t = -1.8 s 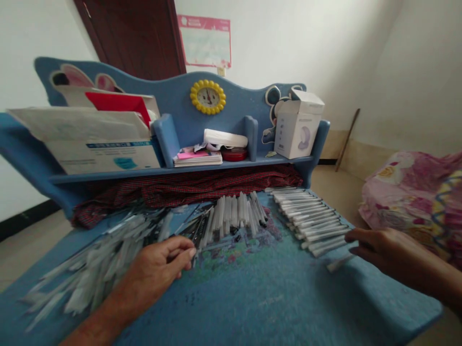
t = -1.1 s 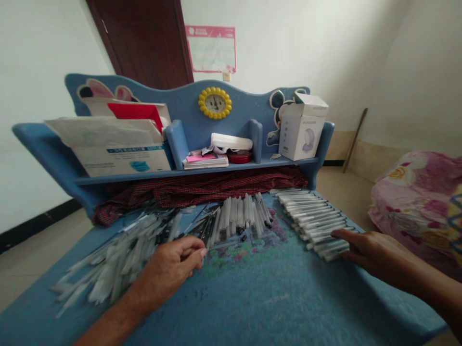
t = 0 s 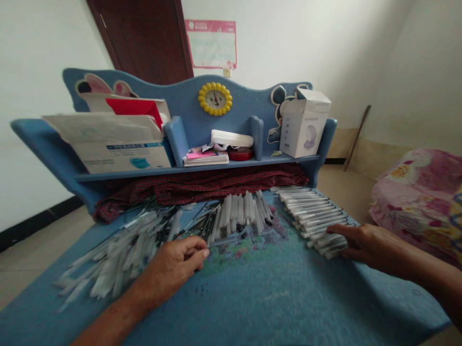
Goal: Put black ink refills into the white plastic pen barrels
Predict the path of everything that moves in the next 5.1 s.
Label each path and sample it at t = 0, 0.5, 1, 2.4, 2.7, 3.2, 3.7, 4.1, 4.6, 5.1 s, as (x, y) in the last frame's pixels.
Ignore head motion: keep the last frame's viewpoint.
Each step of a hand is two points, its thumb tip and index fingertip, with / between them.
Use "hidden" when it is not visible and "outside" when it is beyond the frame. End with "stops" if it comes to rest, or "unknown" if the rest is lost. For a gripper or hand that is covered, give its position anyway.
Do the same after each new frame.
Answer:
white plastic pen barrel: hidden hidden hidden (255, 218) (252, 206) (217, 248) (212, 240) (222, 224) (246, 207) (253, 203)
black ink refill: hidden hidden hidden hidden hidden hidden hidden hidden (195, 245) (205, 282)
left hand: (210, 252)/(209, 257) (206, 253)/(207, 260) (198, 252)/(199, 258) (193, 250)/(195, 257) (191, 249)/(193, 255) (192, 246)/(197, 249) (197, 245)/(204, 245) (203, 223)/(208, 221) (205, 231)/(205, 233) (224, 258)/(221, 263)

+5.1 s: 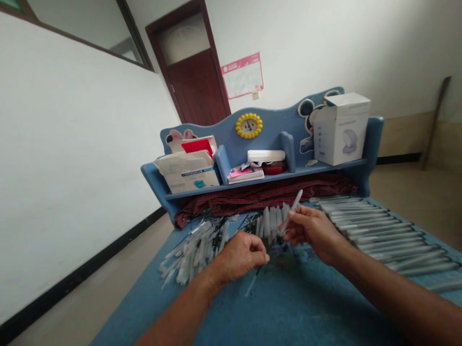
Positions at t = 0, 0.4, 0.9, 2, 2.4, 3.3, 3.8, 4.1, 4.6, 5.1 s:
white plastic pen barrel: (291, 211) (290, 214) (286, 218) (273, 238) (254, 230) (248, 226) (246, 225) (242, 225) (245, 229) (246, 230)
black ink refill: (255, 279) (257, 281) (263, 280) (268, 289) (262, 268) hidden hidden hidden hidden hidden
small black pen tip: hidden hidden hidden hidden hidden hidden hidden (285, 245) (268, 251) (268, 251)
left hand: (269, 261)/(267, 265) (270, 263)/(269, 268) (273, 266)/(271, 268) (275, 257)/(274, 263) (260, 241)/(260, 244) (259, 237)/(259, 241) (258, 237)/(258, 239) (256, 236)/(255, 239) (260, 240)/(258, 243) (265, 243)/(263, 246)
right hand: (287, 214)/(290, 220) (287, 216)/(289, 221) (283, 220)/(286, 227) (269, 239)/(273, 254) (265, 296)/(257, 239) (288, 233)/(291, 234) (292, 245)/(293, 249) (288, 248)/(288, 251) (270, 257)/(269, 262) (271, 258)/(269, 259)

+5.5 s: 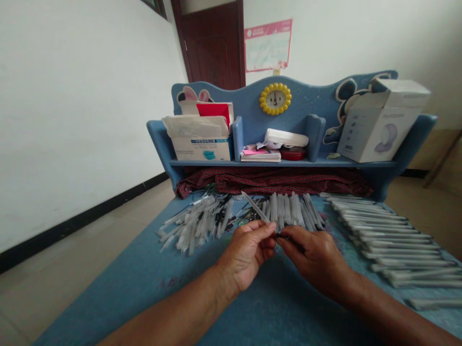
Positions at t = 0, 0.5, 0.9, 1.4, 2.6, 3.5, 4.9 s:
right hand: (282, 241)/(281, 245) (282, 241)/(283, 245) (283, 241)/(280, 241) (282, 240)/(279, 240) (279, 233)/(279, 248) stops

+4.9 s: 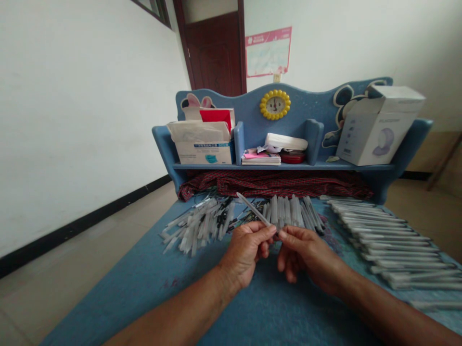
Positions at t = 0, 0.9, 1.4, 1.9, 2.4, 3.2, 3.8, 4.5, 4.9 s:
white plastic pen barrel: (256, 212) (260, 212) (260, 214) (272, 223) (275, 228) (272, 230) stops
small clear pen end cap: hidden hidden hidden hidden hidden hidden (248, 200) (257, 211) (252, 216)
left hand: (277, 228)/(274, 237) (280, 232)/(280, 236) (279, 234)/(278, 240) (294, 263)/(293, 275) (228, 211)/(230, 216) (248, 201)/(247, 196) (249, 197)/(249, 194) (259, 209)/(256, 207) (256, 209)/(253, 212)
right hand: (279, 233)/(277, 245) (280, 235)/(278, 250) (280, 236)/(276, 252) (274, 243)/(278, 256) (274, 241)/(280, 254) (273, 243)/(277, 255) (273, 245)/(275, 256) (273, 247)/(277, 260) (277, 240)/(281, 257)

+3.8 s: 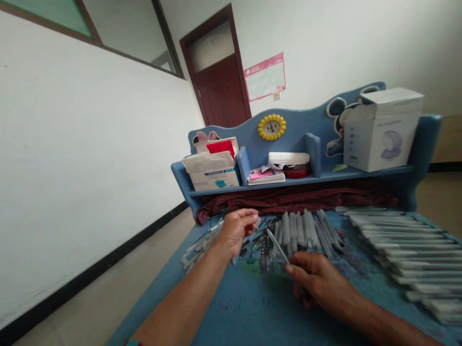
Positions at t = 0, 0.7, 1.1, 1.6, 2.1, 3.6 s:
small clear pen end cap: (258, 220) (266, 231) (262, 237) (265, 240) (267, 243) (270, 240)
left hand: (258, 217)/(258, 214) (267, 229)/(264, 228) (265, 230)/(262, 233) (269, 234)/(264, 237) (270, 239)/(265, 241) (272, 235)/(266, 247)
right hand: (285, 268)/(290, 280) (285, 270)/(292, 283) (288, 262)/(296, 280) (293, 260)/(305, 281) (293, 261)/(306, 281) (297, 256)/(303, 268)

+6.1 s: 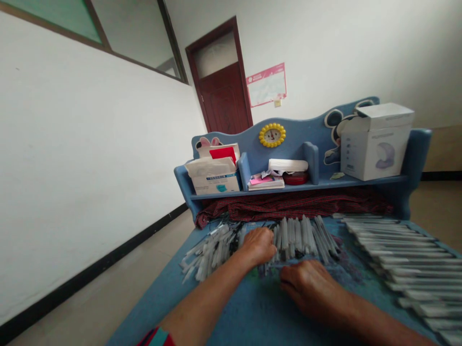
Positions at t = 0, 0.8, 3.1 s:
white plastic pen barrel: (275, 237) (264, 231) (241, 239)
left hand: (274, 250)/(274, 251) (265, 239)/(264, 241) (243, 241)/(241, 243)

